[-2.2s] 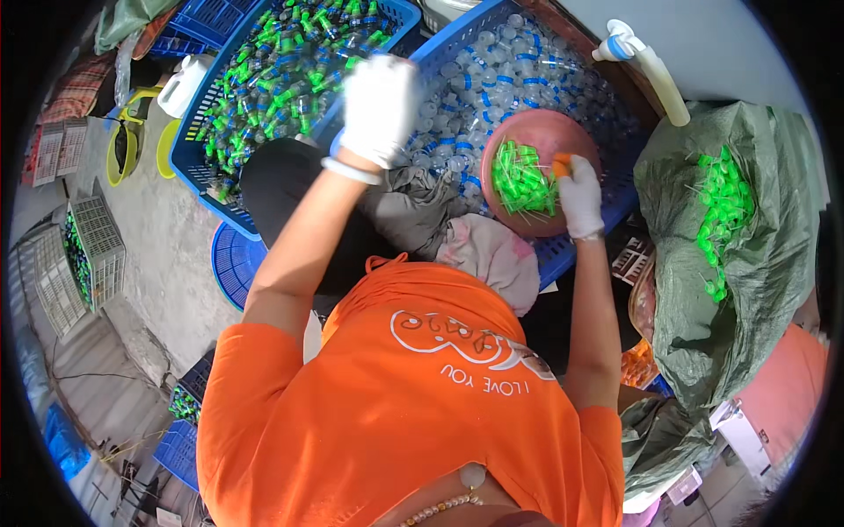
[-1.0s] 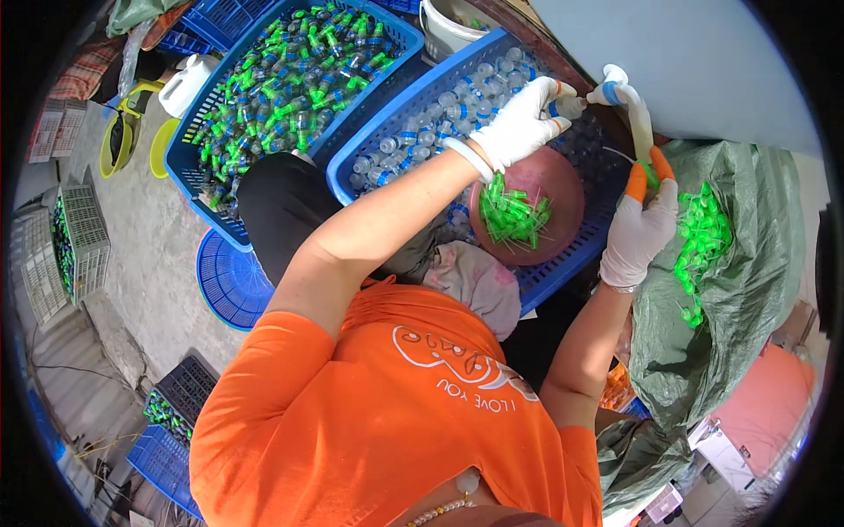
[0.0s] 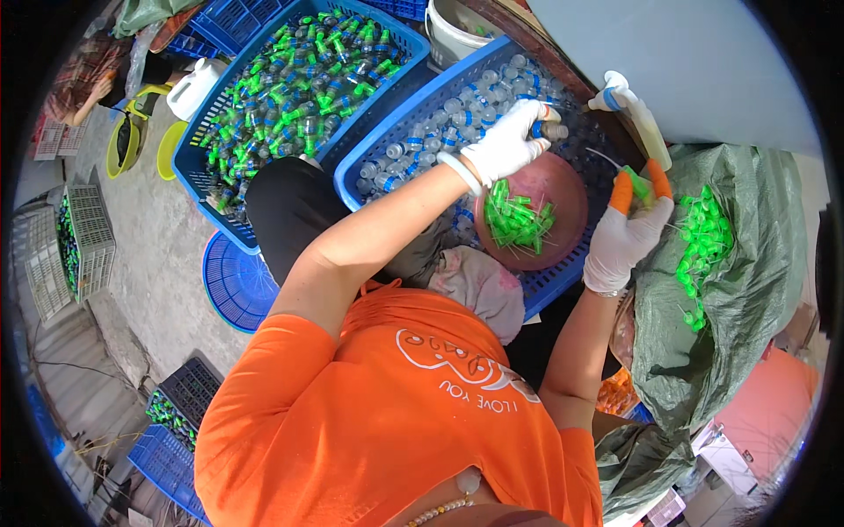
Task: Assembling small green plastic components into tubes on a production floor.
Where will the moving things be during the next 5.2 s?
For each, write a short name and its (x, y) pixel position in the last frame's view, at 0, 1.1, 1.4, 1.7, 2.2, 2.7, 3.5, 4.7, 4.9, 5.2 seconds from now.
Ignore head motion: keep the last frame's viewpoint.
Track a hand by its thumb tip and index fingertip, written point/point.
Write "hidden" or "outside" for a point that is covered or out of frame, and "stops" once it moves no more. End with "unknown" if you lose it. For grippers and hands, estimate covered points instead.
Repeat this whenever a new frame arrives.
small clear bottle with blue band: (549, 130) (536, 169) (541, 184) (541, 216) (506, 233) (446, 170) hidden hidden hidden hidden
green cap with thin stem: (637, 186) (593, 197) (574, 198) (564, 222) (528, 241) (467, 183) hidden hidden hidden hidden
small clear bottle with blue band: hidden hidden hidden hidden hidden hidden (506, 130) (566, 114) (566, 114) (551, 137)
green cap with thin stem: hidden hidden hidden hidden hidden hidden (587, 205) (643, 183) (643, 184) (632, 191)
left hand: (544, 142)/(553, 120) (531, 192)/(549, 165) (536, 202)/(553, 176) (529, 224)/(549, 205) (496, 242)/(518, 230) (437, 191)/(453, 172) (509, 144)/(509, 134) (568, 134)/(575, 107) (566, 133)/(573, 108) (551, 154)/(560, 128)
right hand: (628, 177)/(642, 163) (580, 191)/(589, 184) (563, 196)/(570, 188) (555, 213)/(556, 209) (525, 246)/(536, 239) (503, 233)/(504, 223) (577, 206)/(586, 198) (631, 174)/(642, 159) (632, 176)/(643, 161) (621, 177)/(640, 164)

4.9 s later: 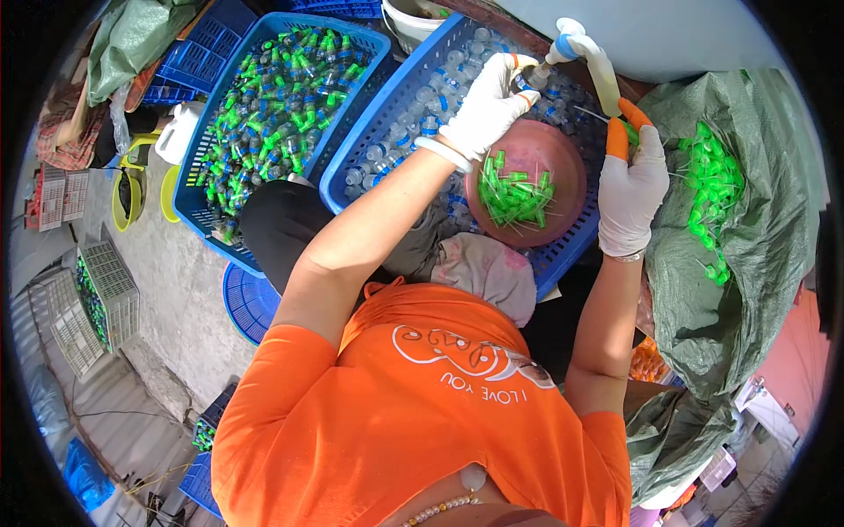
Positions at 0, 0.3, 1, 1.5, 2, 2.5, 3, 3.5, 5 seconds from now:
small clear bottle with blue band: (531, 76) (522, 103) (531, 161) (524, 189) (505, 212) hidden hidden hidden hidden
green cap with thin stem: (628, 132) (615, 142) (573, 172) (552, 199) (527, 217) hidden hidden hidden hidden
small clear bottle with blue band: hidden hidden hidden hidden hidden hidden hidden (517, 83) (533, 120)
green cap with thin stem: hidden hidden hidden hidden hidden hidden (541, 175) (624, 143) (607, 143)
left hand: (536, 96)/(537, 68) (526, 122)/(529, 92) (536, 182)/(544, 153) (512, 202)/(525, 186) (506, 227)/(516, 210) (385, 131)/(385, 113) (460, 161)/(461, 147) (516, 102)/(522, 68) (531, 133)/(540, 107)
right hand: (613, 126)/(622, 107) (599, 130)/(617, 110) (556, 162)/(566, 158) (544, 195)/(539, 191) (520, 226)/(524, 207) (525, 185)/(526, 165) (534, 176)/(539, 163) (610, 138)/(618, 122) (591, 136)/(605, 121)

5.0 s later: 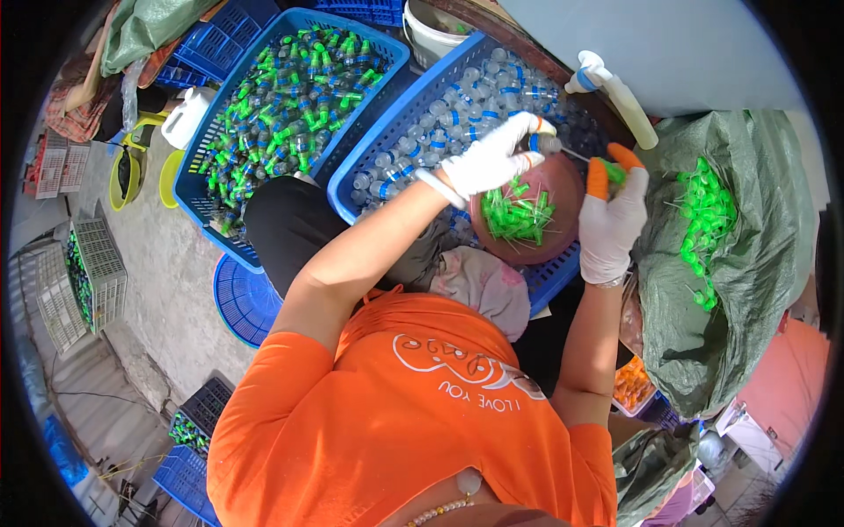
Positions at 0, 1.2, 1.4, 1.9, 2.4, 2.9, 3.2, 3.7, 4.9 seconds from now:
small clear bottle with blue band: (543, 144) (465, 230) (321, 102) hidden hidden hidden hidden hidden hidden
green cap with thin stem: (612, 171) (486, 229) (307, 93) hidden hidden hidden hidden hidden hidden
small clear bottle with blue band: hidden hidden hidden hidden (504, 119) (547, 101) (548, 102) (548, 102) (531, 215)
green cap with thin stem: hidden hidden hidden (529, 179) (612, 183) (635, 160) (635, 158) (633, 158) (552, 221)
left hand: (540, 156)/(551, 132) (464, 235)/(472, 212) (348, 125)/(347, 106) (452, 176)/(461, 170) (508, 133)/(510, 117) (549, 116)/(554, 86) (550, 120)/(555, 91) (549, 119)/(555, 93) (524, 232)/(541, 213)
right hand: (598, 163)/(612, 150) (490, 246)/(490, 232) (526, 191)/(531, 185) (519, 183)/(528, 175) (600, 182)/(606, 181) (631, 156)/(637, 134) (630, 155)/(635, 134) (625, 154)/(629, 136) (546, 219)/(546, 218)

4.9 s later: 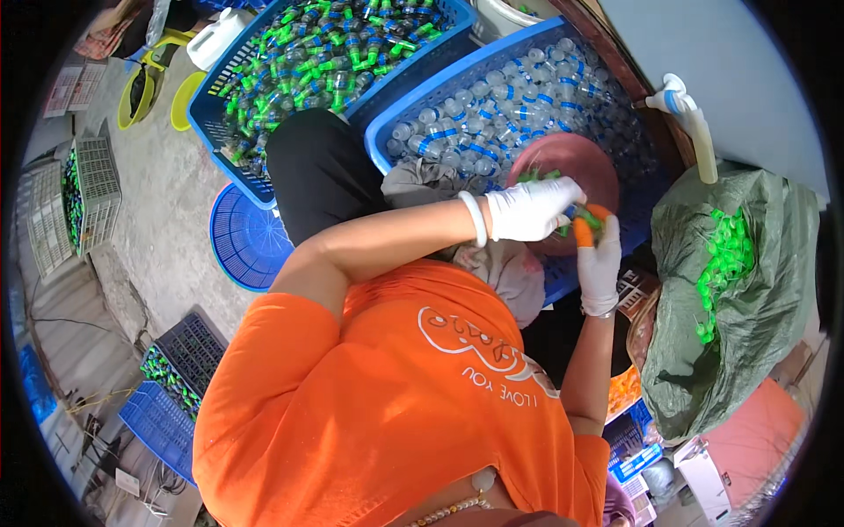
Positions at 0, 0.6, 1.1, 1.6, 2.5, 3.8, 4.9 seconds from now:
small clear bottle with blue band: hidden hidden (522, 131) (616, 106) (611, 107) (594, 187) hidden
green cap with thin stem: hidden hidden (561, 173) (692, 188) (680, 184) (615, 197) hidden
left hand: (559, 223)/(580, 209) (452, 97)/(454, 83) (515, 138)/(526, 130) (616, 122)/(626, 100) (604, 120)/(613, 99) (585, 202)/(601, 180) (465, 83)/(467, 67)
right hand: (584, 216)/(584, 215) (580, 195)/(585, 186) (556, 171)/(566, 164) (683, 179)/(697, 169) (670, 175)/(684, 164) (606, 194)/(608, 185) (539, 178)/(544, 164)

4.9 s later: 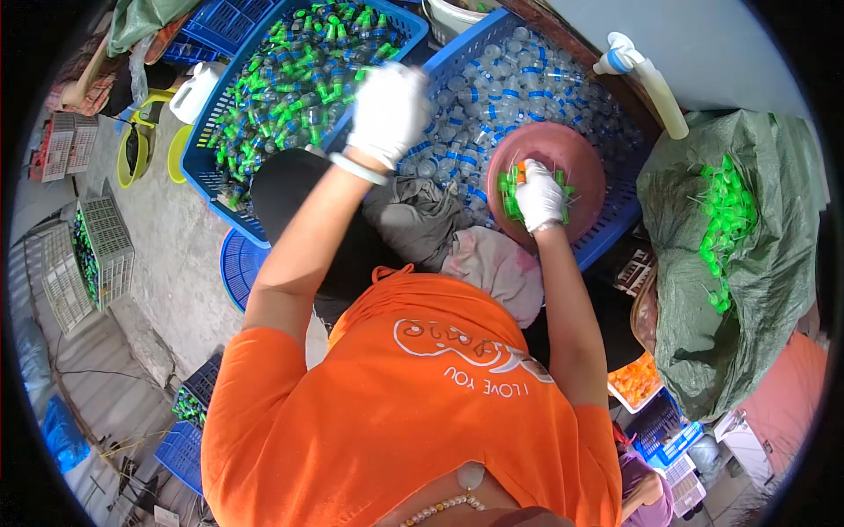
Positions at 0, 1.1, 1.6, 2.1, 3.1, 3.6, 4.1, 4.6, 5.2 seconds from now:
pink plastic bowl: (546, 183) (546, 183) (546, 183) (546, 183) (546, 183) (546, 183) (546, 183) (534, 163) (381, 44)
small clear bottle with blue band: hidden (563, 80) (571, 82) (566, 82) (512, 181) (480, 210) (391, 128) hidden hidden
green cap with thin stem: hidden (556, 164) (654, 147) (651, 145) (549, 197) (503, 220) (416, 138) hidden hidden
left hand: (420, 96)/(418, 80) (563, 91)/(568, 73) (567, 100)/(572, 71) (566, 99)/(572, 73) (517, 190)/(528, 167) (476, 223)/(488, 203) (388, 152)/(400, 128) (434, 152)/(432, 129) (304, 53)/(310, 43)
right hand: (521, 172)/(524, 158) (540, 165)/(554, 160) (650, 147)/(663, 125) (643, 146)/(651, 124) (529, 183)/(538, 173) (503, 232)/(515, 218) (511, 206)/(526, 192) (584, 173)/(597, 163) (588, 111)/(595, 114)

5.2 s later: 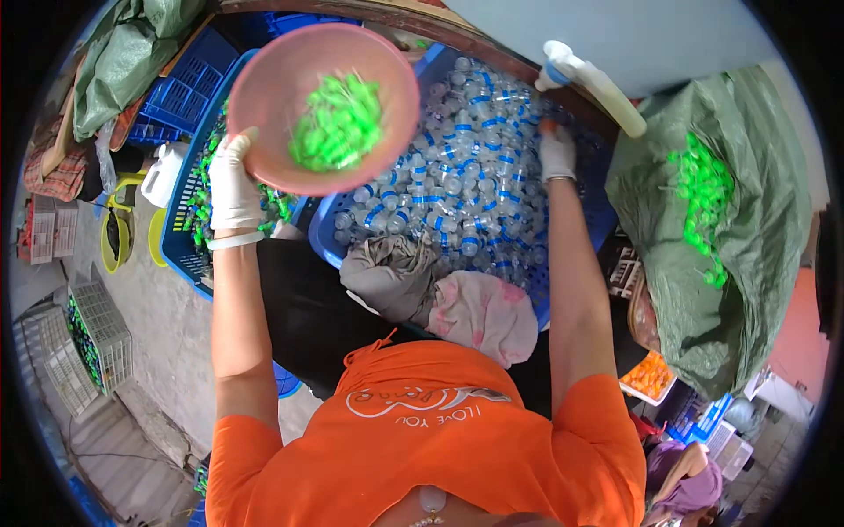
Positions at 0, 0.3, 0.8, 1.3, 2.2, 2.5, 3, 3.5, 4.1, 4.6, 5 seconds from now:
pink plastic bowl: (323, 109) (257, 94) (271, 91) (279, 99) (252, 113) (249, 151) (249, 155) (249, 155) (249, 155) (249, 155) hidden
stacked blue and green colanders: (283, 378) (283, 378) (283, 378) (283, 378) (283, 378) (283, 378) (283, 378) (263, 350) (265, 362) (124, 364) outside
left hand: (251, 134)/(255, 122) (215, 149)/(221, 140) (223, 141)/(227, 131) (219, 147)/(228, 137) (216, 153)/(227, 153) (223, 182)/(232, 181) (238, 250)/(259, 264) (304, 371)/(329, 373) (294, 392)/(299, 390) (177, 415)/(161, 406) (160, 300)/(184, 261)
right hand: (540, 124)/(547, 126) (522, 127)/(535, 124) (423, 202)/(424, 179) (530, 127)/(545, 123) (408, 231)/(403, 195) (404, 254)/(399, 208) (417, 240)/(416, 196) (430, 240)/(428, 198) (429, 242)/(424, 203) (414, 286)/(425, 214) (519, 326)/(569, 247)

